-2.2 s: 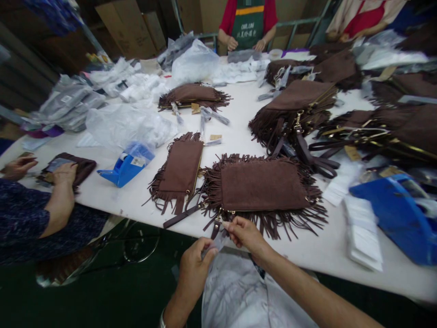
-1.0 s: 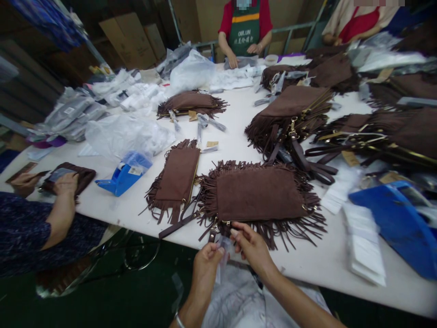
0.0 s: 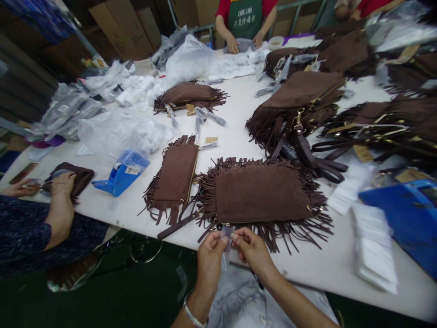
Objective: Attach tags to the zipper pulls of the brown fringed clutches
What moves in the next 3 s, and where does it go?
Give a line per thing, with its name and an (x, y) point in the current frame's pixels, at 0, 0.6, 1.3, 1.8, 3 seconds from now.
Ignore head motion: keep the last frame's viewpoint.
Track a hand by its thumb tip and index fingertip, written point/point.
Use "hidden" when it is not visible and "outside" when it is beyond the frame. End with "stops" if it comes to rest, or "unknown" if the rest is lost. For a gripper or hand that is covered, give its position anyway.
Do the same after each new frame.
short clear plastic sleeve: (227, 245) (229, 242) (228, 238) (230, 240) (230, 233)
left hand: (228, 237)/(227, 236) (231, 237)/(231, 232) (225, 232)/(224, 226) (226, 229)/(229, 228) (224, 229)/(227, 231)
right hand: (233, 234)/(235, 240) (236, 231)/(235, 230) (237, 235)/(230, 230) (237, 230)/(235, 227) (233, 232)/(232, 232)

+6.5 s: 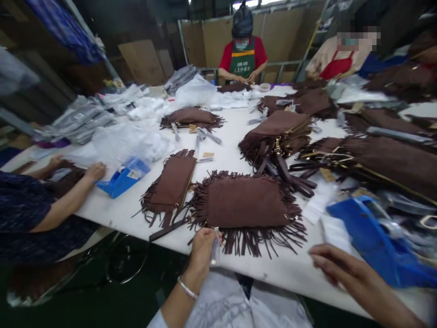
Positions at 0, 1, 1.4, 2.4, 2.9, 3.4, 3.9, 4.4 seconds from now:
right hand: (303, 259)/(296, 255) (223, 230)/(216, 230) (223, 230)/(217, 228) (225, 233)/(224, 236) (221, 240)/(218, 235) (219, 239)/(219, 236) (221, 239)/(219, 237) (225, 242)/(221, 234)

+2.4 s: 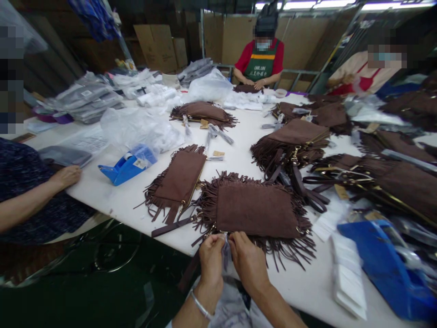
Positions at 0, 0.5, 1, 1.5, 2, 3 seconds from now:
short clear plastic sleeve: (227, 254) (227, 257) (229, 258) (229, 258) (230, 261) (233, 262)
left hand: (226, 237)/(225, 238) (229, 240)/(226, 238) (225, 241)/(223, 240) (227, 242)/(226, 243) (231, 245)/(231, 241) (231, 242)/(230, 245)
right hand: (234, 241)/(232, 244) (230, 248)/(226, 242) (229, 247)/(227, 243) (231, 248)/(227, 244) stops

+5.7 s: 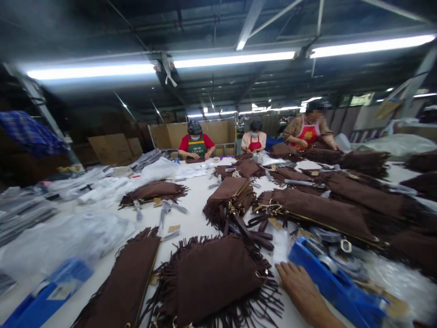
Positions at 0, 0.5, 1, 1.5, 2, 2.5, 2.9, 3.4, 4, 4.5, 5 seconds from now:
right hand: (287, 279)/(280, 276) (287, 275)/(289, 278) (291, 299)/(293, 303) outside outside outside outside outside outside outside outside

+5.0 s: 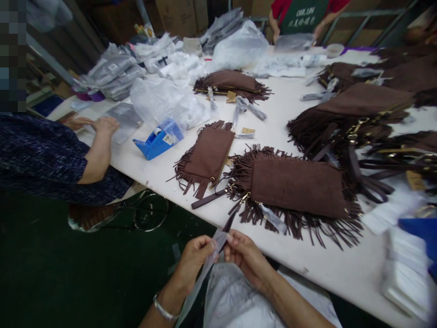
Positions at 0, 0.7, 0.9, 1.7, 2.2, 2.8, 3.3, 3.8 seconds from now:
long clear plastic sleeve: (203, 273) (202, 258) (203, 258) (217, 242) (219, 239) (233, 234) (238, 210) (241, 226)
left hand: (219, 242)/(217, 251) (206, 252)/(209, 259) (208, 252)/(211, 256) (224, 237)/(222, 240) (228, 228)/(228, 228) (247, 207)/(245, 209) (247, 205)/(243, 205) (257, 198)/(252, 198)
right hand: (228, 235)/(226, 242) (225, 229)/(231, 237) (225, 230)/(231, 237) (238, 220)/(236, 221) (244, 206)/(244, 212) (251, 210)/(243, 213) (259, 196)/(255, 196) (257, 193)/(256, 195)

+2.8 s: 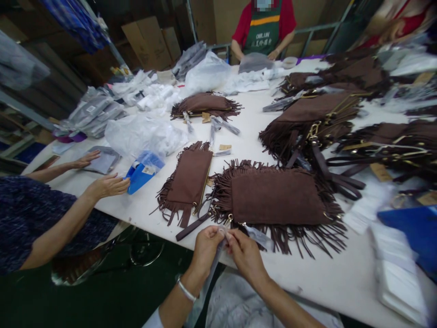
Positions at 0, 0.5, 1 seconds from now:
long clear plastic sleeve: (214, 266) (219, 236) (222, 255)
left hand: (225, 232)/(226, 234) (226, 230)/(224, 229) (235, 220)/(232, 219)
right hand: (230, 235)/(224, 239) (237, 217)/(234, 218) (236, 215)/(235, 215)

